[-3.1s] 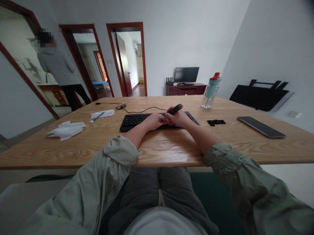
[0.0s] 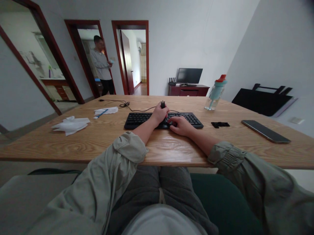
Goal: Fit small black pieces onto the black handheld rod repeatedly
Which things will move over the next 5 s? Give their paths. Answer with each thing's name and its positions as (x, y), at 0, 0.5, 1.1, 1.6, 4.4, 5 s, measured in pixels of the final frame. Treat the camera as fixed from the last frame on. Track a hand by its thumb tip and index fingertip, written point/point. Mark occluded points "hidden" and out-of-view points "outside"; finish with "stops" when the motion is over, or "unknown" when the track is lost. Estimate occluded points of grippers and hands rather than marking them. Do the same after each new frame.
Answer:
black rod-shaped hand tool: (163, 108) (159, 107) (160, 107) (157, 103) (128, 99) (132, 99)
left hand: (168, 110)/(166, 108) (165, 106)/(162, 106) (166, 106)/(161, 106) (163, 102)/(158, 103) (136, 95)/(129, 95) (139, 96)/(135, 96)
right hand: (172, 127)/(168, 125) (171, 126)/(167, 124) (170, 125)/(167, 124) (171, 125)/(165, 121) (225, 125)/(227, 126) (221, 123)/(223, 122)

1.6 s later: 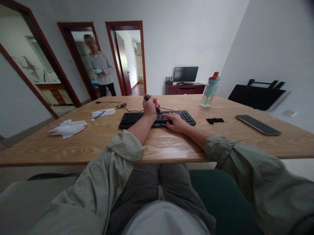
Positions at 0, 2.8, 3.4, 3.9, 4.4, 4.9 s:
black rod-shaped hand tool: (152, 103) (123, 101) (127, 100) (161, 109) (180, 102) (178, 105)
left hand: (158, 102)/(153, 103) (131, 96)/(124, 97) (134, 97)/(130, 98) (168, 108)/(164, 110) (162, 119)/(161, 111) (165, 120)/(163, 120)
right hand: (167, 124)/(161, 120) (219, 121)/(221, 122) (216, 119)/(217, 119) (156, 121)/(151, 113) (168, 103)/(168, 107) (165, 111)/(167, 115)

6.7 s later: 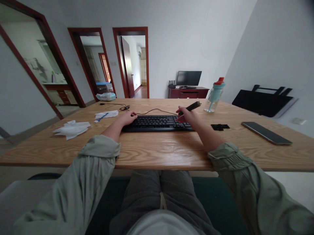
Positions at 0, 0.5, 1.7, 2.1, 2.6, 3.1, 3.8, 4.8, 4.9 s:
black rod-shaped hand tool: (190, 108) (184, 111) (179, 116) (174, 121) (182, 112) (181, 119) (180, 118) (183, 112) (183, 112)
left hand: (137, 117)/(136, 116) (138, 118)/(137, 117) (138, 118)/(138, 117) (138, 118)/(138, 117) (138, 118)/(138, 117) (138, 118)/(138, 117) (147, 117)/(148, 115) (170, 122)/(166, 122) (169, 121)/(165, 120)
right hand: (178, 108)/(177, 112) (173, 115)/(173, 117) (173, 120)/(171, 120) (172, 123)/(169, 122) (175, 119)/(173, 115) (175, 121)/(172, 118) (170, 119)/(172, 117) (175, 110)/(178, 116) (174, 111)/(178, 117)

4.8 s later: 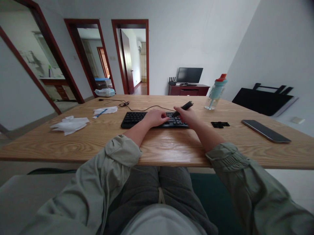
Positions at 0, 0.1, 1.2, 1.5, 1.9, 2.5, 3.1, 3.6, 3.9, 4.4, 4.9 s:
left hand: (170, 119)/(166, 119) (169, 118)/(165, 117) (170, 113)/(166, 112) (172, 117)/(167, 110) (170, 116)/(166, 112) (164, 112)/(164, 112) (164, 112)/(164, 112) (166, 118)/(167, 118) (167, 120)/(169, 121) stops
right hand: (175, 107)/(179, 113) (174, 108)/(178, 114) (178, 107)/(176, 107) (182, 107)/(176, 108) (176, 110)/(177, 111) (180, 111)/(181, 112) (180, 113)/(181, 114) (176, 112)/(179, 114) (174, 111)/(179, 112) (173, 110)/(178, 113) (175, 112)/(178, 114)

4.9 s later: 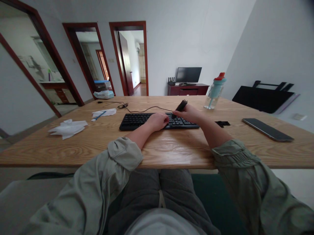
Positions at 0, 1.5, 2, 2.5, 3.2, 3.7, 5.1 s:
black rod-shaped hand tool: (180, 108) (174, 105) (170, 107) (171, 110) (172, 110) (151, 98) (126, 103)
left hand: (168, 122)/(168, 123) (177, 114)/(177, 111) (173, 114)/(171, 112) (171, 115)/(169, 113) (170, 113)/(169, 112) (155, 99)/(155, 103) (128, 106)/(127, 107)
right hand: (173, 113)/(176, 114) (178, 110)/(177, 109) (176, 119)/(174, 119) (173, 120)/(171, 121) (173, 119)/(172, 120) (172, 120)/(172, 121) (235, 106)/(235, 106)

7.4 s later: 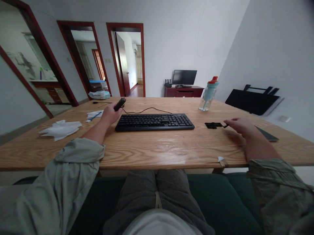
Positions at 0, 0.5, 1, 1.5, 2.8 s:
right hand: (224, 121)/(228, 125) (221, 123)/(224, 126) (224, 123)/(227, 128) (225, 123)/(226, 127) (202, 122)/(205, 122)

